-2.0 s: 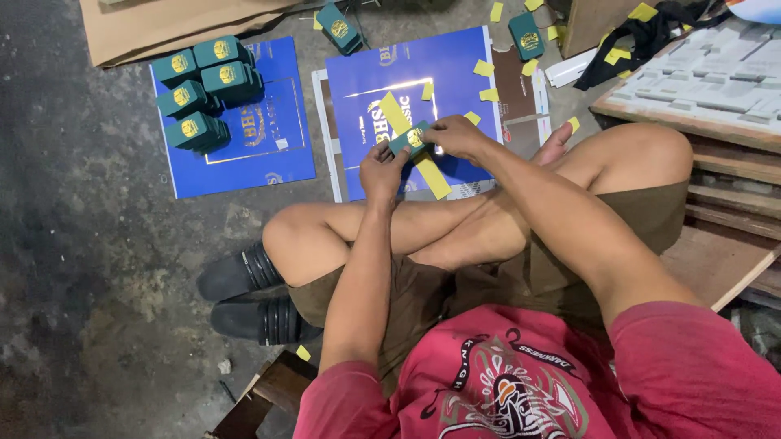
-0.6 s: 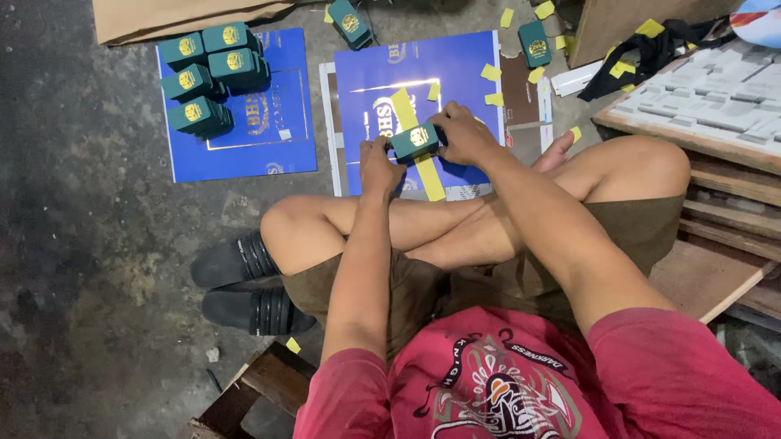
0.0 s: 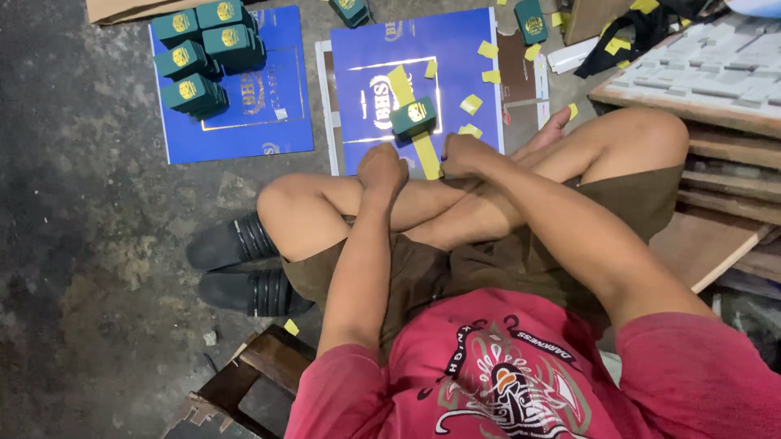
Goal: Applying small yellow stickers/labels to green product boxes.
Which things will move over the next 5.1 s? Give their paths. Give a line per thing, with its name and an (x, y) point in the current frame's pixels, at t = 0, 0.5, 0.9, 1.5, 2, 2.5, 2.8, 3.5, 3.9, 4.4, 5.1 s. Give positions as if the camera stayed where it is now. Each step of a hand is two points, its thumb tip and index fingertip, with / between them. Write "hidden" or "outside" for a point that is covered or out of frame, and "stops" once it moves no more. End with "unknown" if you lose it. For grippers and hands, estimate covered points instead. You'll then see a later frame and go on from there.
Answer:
left hand: (399, 161)/(389, 154) (404, 140)/(383, 102) (403, 137)/(395, 112) (405, 140)/(395, 111) (418, 165)/(419, 159) (424, 171)/(415, 163) (431, 172)/(427, 167) (420, 167)/(416, 164) (430, 173)/(427, 168) (432, 169)/(427, 171) (429, 176)/(429, 169)
right hand: (443, 166)/(448, 152) (443, 124)/(427, 98) (440, 124)/(423, 113) (445, 123)/(439, 108) (440, 174)/(446, 156) (441, 174)/(448, 155) (439, 173)/(447, 158) (441, 170)/(448, 153) stops

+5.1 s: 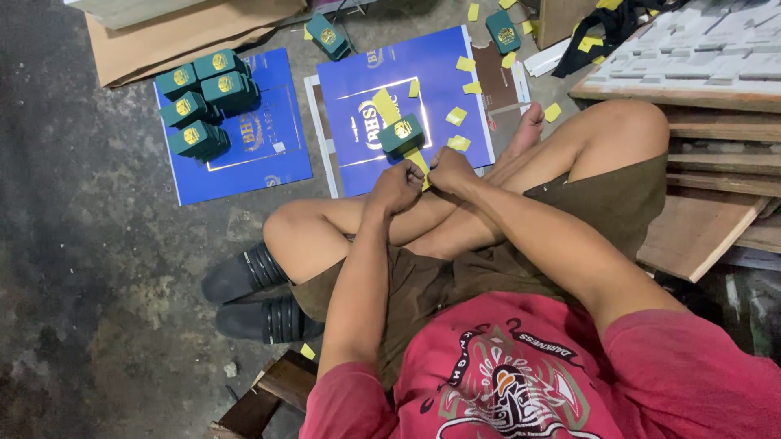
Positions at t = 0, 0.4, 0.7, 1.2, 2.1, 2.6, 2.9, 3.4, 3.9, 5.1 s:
yellow and white paper strip: (415, 161) (412, 154) (387, 106) (412, 160) (409, 157) (387, 107) stops
left hand: (418, 184)/(417, 178) (408, 166)/(407, 162) (404, 158)/(402, 157) (400, 156)/(373, 106) (384, 168)/(358, 135) (403, 161)/(398, 158) stops
right hand: (434, 174)/(436, 163) (425, 153)/(426, 158) (416, 165)/(413, 151) (426, 173)/(418, 165) (422, 170)/(419, 166) (410, 155)/(411, 152) (410, 159)/(409, 156) stops

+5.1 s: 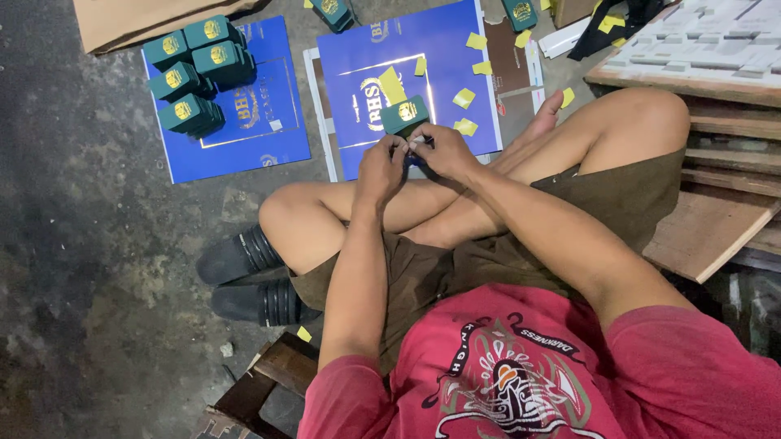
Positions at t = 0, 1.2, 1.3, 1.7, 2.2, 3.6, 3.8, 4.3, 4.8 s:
yellow and white paper strip: (392, 87) (392, 88) (391, 86) (392, 87) (392, 87) (412, 137) stops
right hand: (412, 145)/(413, 140) (412, 145)/(413, 141) (412, 144)/(413, 140) (412, 145)/(413, 141) (411, 146)/(413, 141) (417, 149)/(421, 145) (418, 149)/(421, 146) (422, 149)/(427, 152) (433, 132)/(434, 121)

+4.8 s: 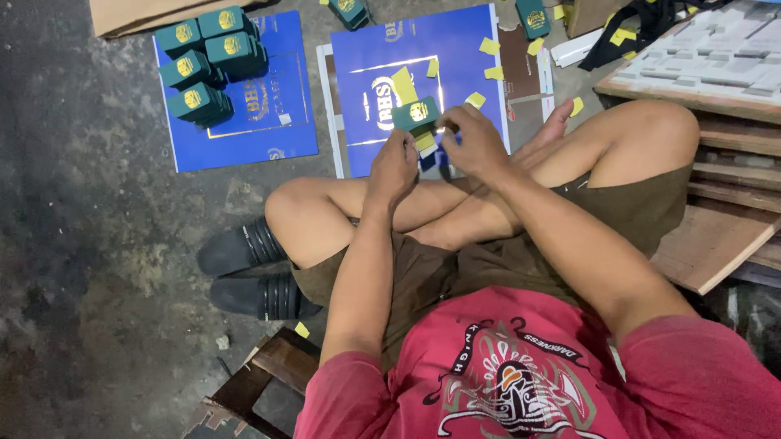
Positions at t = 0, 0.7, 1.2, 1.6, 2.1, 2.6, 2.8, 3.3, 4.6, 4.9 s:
yellow and white paper strip: (425, 143) (422, 146) (420, 143) (419, 143) (419, 143) (425, 151) (424, 153) (423, 161) stops
left hand: (411, 142)/(408, 139) (421, 144)/(426, 157) (422, 147)/(424, 151) (423, 148)/(422, 158) (424, 147)/(423, 157) (418, 151)/(424, 159) (413, 159)/(412, 170) (412, 152)/(387, 115) (404, 161)/(378, 113) (405, 158)/(382, 117)
right hand: (443, 135)/(444, 124) (428, 152)/(425, 148) (424, 155)/(428, 150) (427, 157)/(426, 154) (430, 156)/(429, 154) (482, 123)/(484, 102) (462, 123)/(461, 91) (436, 138)/(422, 119) (443, 137)/(424, 118) (442, 135)/(432, 96)

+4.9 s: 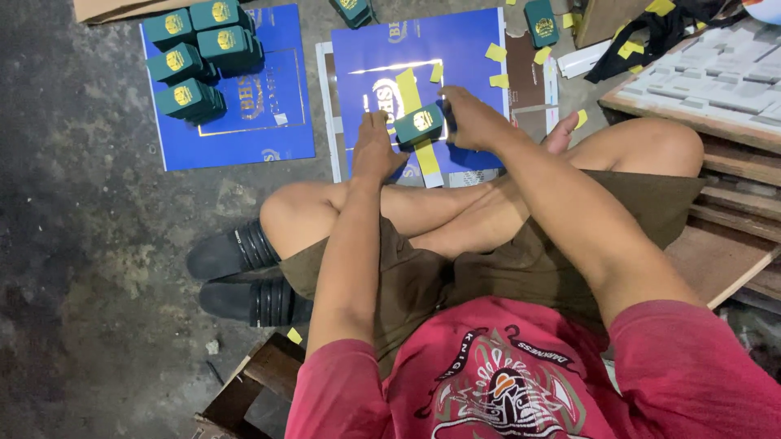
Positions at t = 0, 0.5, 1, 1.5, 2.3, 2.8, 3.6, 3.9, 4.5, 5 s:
left hand: (406, 156)/(386, 113) (412, 157)/(388, 119) (412, 156)/(388, 120) (412, 157)/(382, 108) (410, 136)/(410, 124) (412, 137)/(407, 123) (415, 126)/(402, 116) (413, 126)/(401, 116) (414, 127)/(402, 117) (415, 127)/(403, 105)
right hand: (446, 135)/(437, 94) (437, 144)/(432, 111) (436, 146)/(431, 113) (446, 142)/(437, 95) (438, 131)/(427, 117) (439, 131)/(430, 117) (418, 79)/(405, 65) (417, 101)/(402, 69) (410, 101)/(402, 82) (412, 112)/(411, 106)

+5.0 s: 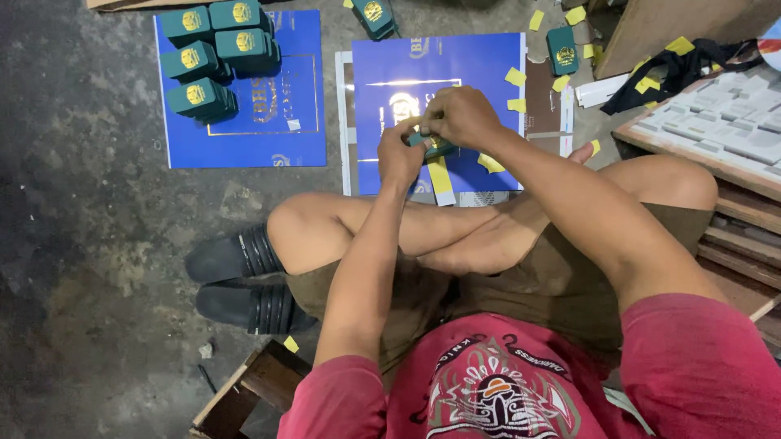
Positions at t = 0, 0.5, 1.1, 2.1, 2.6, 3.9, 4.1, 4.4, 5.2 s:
yellow and white paper strip: (438, 174) (436, 171) (436, 172) (430, 134) stops
left hand: (429, 143)/(419, 120) (423, 141)/(420, 128) (431, 149)/(427, 139) (428, 147)/(425, 139) (422, 158)/(426, 141) (431, 146)/(421, 147) (429, 144)/(421, 146) (428, 142)/(422, 143) (422, 126)/(410, 132)
right hand: (429, 128)/(428, 122) (438, 143)/(432, 133) (443, 143)/(439, 138) (448, 160)/(442, 151) (445, 148)/(439, 138) (443, 143)/(442, 136) (441, 141)/(441, 134) (439, 134)/(443, 131) (427, 127)/(447, 117)

